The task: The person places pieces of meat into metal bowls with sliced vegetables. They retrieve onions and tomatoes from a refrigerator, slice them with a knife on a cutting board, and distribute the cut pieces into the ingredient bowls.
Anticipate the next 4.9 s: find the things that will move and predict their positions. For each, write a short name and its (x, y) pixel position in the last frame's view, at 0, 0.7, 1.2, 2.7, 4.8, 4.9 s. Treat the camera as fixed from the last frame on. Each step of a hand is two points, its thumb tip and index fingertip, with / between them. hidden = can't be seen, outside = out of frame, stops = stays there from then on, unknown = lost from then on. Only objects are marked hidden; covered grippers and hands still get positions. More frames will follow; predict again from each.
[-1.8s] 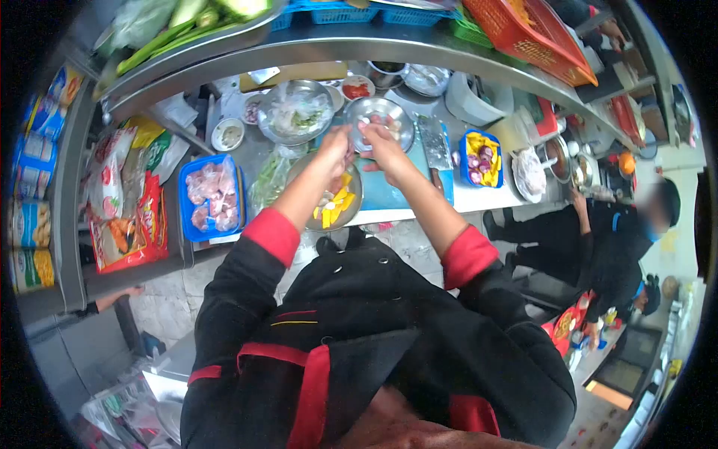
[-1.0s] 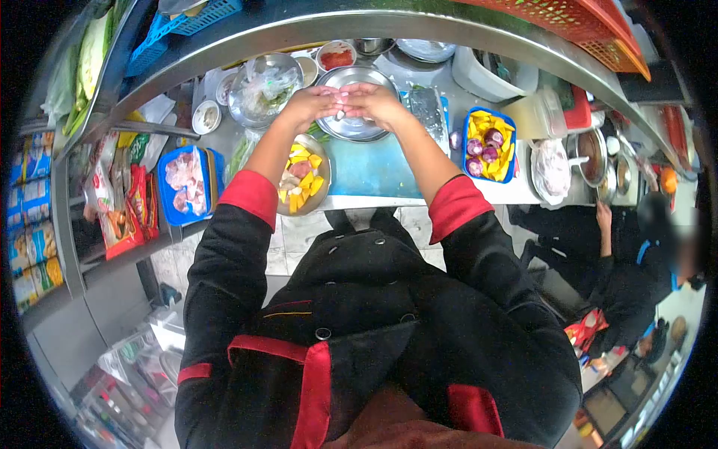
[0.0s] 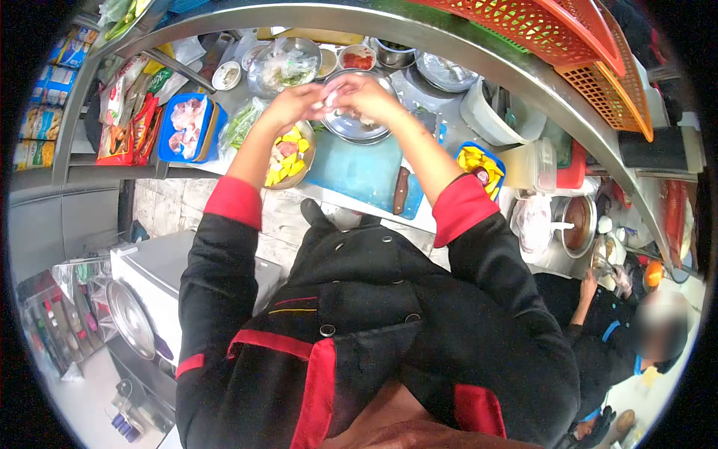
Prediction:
metal tray of green vegetables: (126, 16) (125, 23) (124, 28) (85, 47) hidden hidden
handful of raw meat pieces: (326, 101) (266, 155) stops
left hand: (323, 92)/(328, 90) (217, 114)/(221, 106) (106, 33)/(128, 21) unknown
right hand: (335, 100)/(329, 90) (294, 134)/(291, 128) (145, 1)/outside outside unknown

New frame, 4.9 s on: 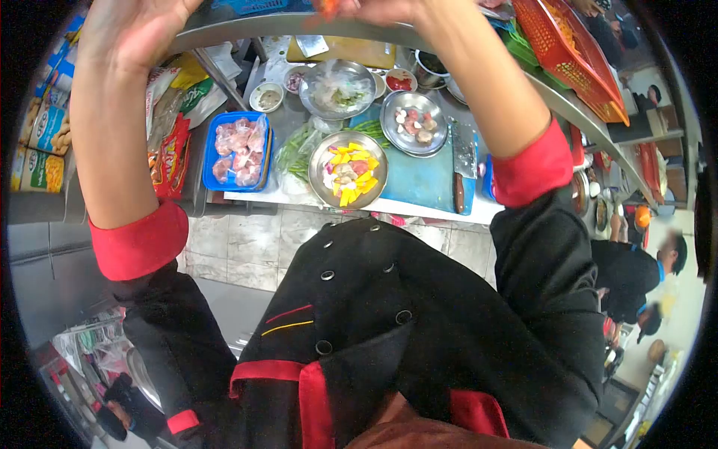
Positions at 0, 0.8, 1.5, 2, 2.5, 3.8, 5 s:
steel plate with meat and shrimp: (414, 122) (414, 122) (421, 123) (420, 130) (420, 137) (561, 182) (603, 210)
red pepper strips: (328, 8) (421, 126) (479, 137) stops
handful of shredded carrot and green strips: hidden hidden hidden hidden (586, 55) (631, 126) (600, 209)
right hand: (338, 15)/(324, 10) (423, 116)/(422, 115) (570, 40)/(564, 37) unknown

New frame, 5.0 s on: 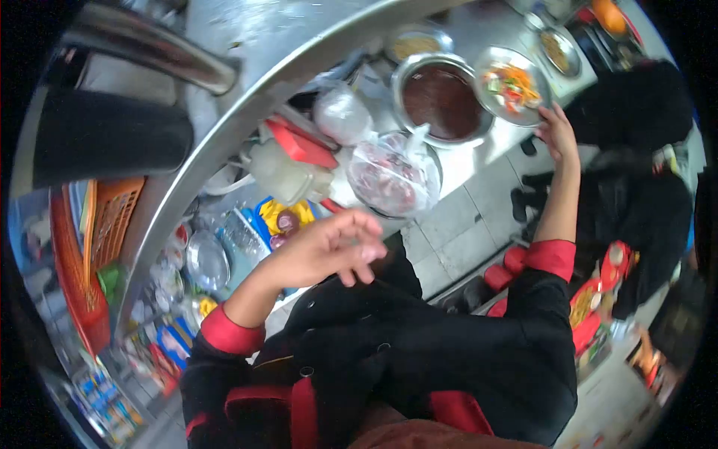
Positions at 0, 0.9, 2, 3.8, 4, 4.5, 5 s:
steel plate with meat and shrimp: (513, 86) (447, 41) (447, 41) (447, 41) (447, 41) (447, 41) hidden
steel plate with yellow squash pieces: (202, 309) (211, 319) (228, 311) stops
metal tray of green vegetables: (97, 370) (97, 370) (97, 370) hidden hidden (114, 367) hidden
red pepper strips: hidden hidden hidden hidden (148, 402) (202, 320) (197, 317)
left hand: (368, 236)/(375, 217) (230, 331)/(233, 328) (134, 388)/(136, 369) (107, 415)/(100, 402) (105, 402)/(99, 389) (107, 381)/(106, 367) (179, 297)/(188, 291)
right hand: (544, 107)/(551, 100) (343, 273)/(339, 268) (100, 391)/(98, 384) (94, 356)/(90, 349) (144, 387)/(145, 383) (204, 307)/(206, 306) (183, 287)/(181, 284)

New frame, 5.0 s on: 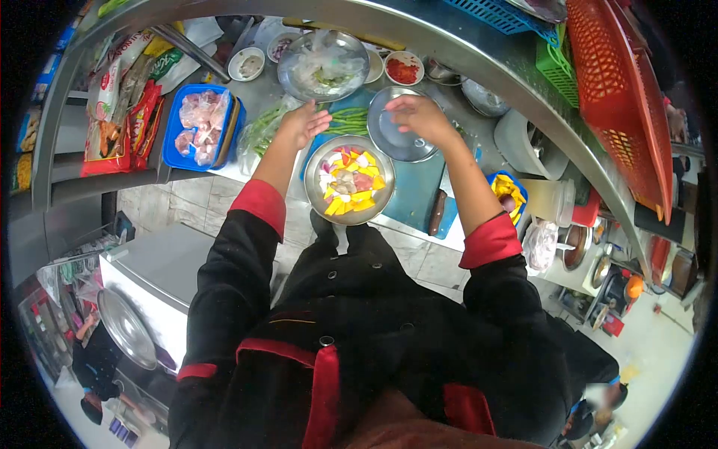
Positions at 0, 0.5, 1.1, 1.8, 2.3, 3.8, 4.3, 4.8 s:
steel plate with a clear bag of greens: (323, 66) (314, 58) (261, 66) (311, 59) (311, 59) hidden hidden hidden
left hand: (314, 96)/(317, 104) (302, 87)/(307, 88) (241, 107)/(246, 108) (298, 94)/(302, 95) (244, 217)/(250, 216) (152, 282)/(146, 283) (61, 206)/(61, 205) unknown
right hand: (394, 115)/(388, 108) (382, 65)/(379, 63) (347, 61)/(351, 55) (380, 147)/(378, 142) (307, 228)/(295, 219) (103, 166)/(103, 166) (108, 131)/(109, 129) (129, 133)/(133, 137)

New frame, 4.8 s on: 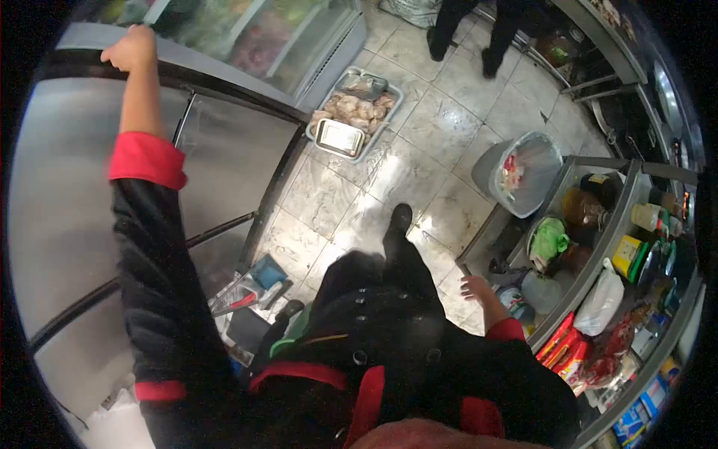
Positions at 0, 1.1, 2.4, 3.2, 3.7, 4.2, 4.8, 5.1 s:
glass refrigerator door: (252, 39) outside (495, 62) (440, 3) stops
thin clear plastic bag: hidden hidden hidden (303, 84) (349, 87) (354, 120) (390, 146) (444, 171)
small red tomato: hidden hidden hidden (289, 42) (300, 57) (326, 57) (376, 84) (465, 116)
orange-red tomato: hidden hidden hidden hidden hidden (348, 64) (395, 88) (483, 124)
left hand: (137, 17)/(113, 52) (249, 64)/(251, 59) (274, 17)/(269, 20) (290, 44)/(290, 37) (310, 55)/(306, 52) (336, 57)/(334, 53) (392, 95)/(401, 82) (479, 141)/(493, 128)
right hand: (462, 277)/(458, 278) (450, 38)/(446, 39) (460, 107)/(452, 109) (312, 25)/(300, 33) (345, 50)/(344, 42) (361, 69)/(356, 61) (407, 110)/(412, 96) (494, 151)/(493, 128)

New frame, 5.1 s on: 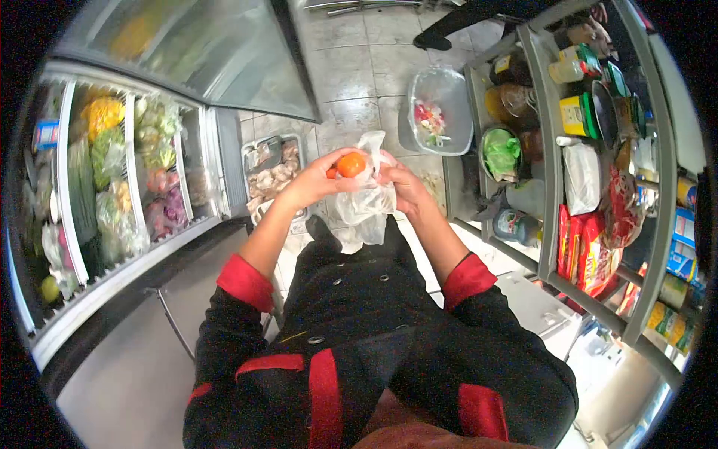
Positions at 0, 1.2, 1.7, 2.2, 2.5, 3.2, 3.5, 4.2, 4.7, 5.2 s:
glass refrigerator door: (213, 51) (213, 51) (213, 51) (213, 51) (212, 13) (121, 178) (120, 185) (120, 185) hidden hidden
thin clear plastic bag: (363, 200) (399, 152) (420, 141) (451, 120) (469, 106) (473, 112) (429, 119) (429, 119) hidden hidden
small red tomato: (332, 173) (481, 138) (477, 116) hidden hidden hidden hidden hidden hidden (565, 327)
orange-red tomato: (351, 164) (492, 143) (487, 120) (413, 50) (329, 4) (220, 185) (161, 227) (314, 227) (525, 324) (569, 333)
orange-red tomato: hidden (487, 120) (491, 145) (501, 115) (505, 99) (506, 102) (516, 106) (486, 296) (524, 340) (562, 339)
left hand: (357, 185)/(363, 155) (497, 154)/(491, 133) (494, 130)/(484, 121) (429, 57)/(416, 54) (350, 3)/(331, 7) (231, 180)/(222, 175) (166, 219)/(165, 218) (322, 237)/(320, 220) (522, 331)/(529, 319) (564, 337)/(568, 324)
right hand: (377, 176)/(364, 151) (500, 109)/(484, 108) (488, 125)/(482, 122) (490, 95)/(491, 89) (508, 91)/(508, 85) (509, 85)/(510, 90) (520, 92)/(520, 95) (491, 286)/(490, 285) (537, 331)/(532, 325) (574, 336)/(572, 327)

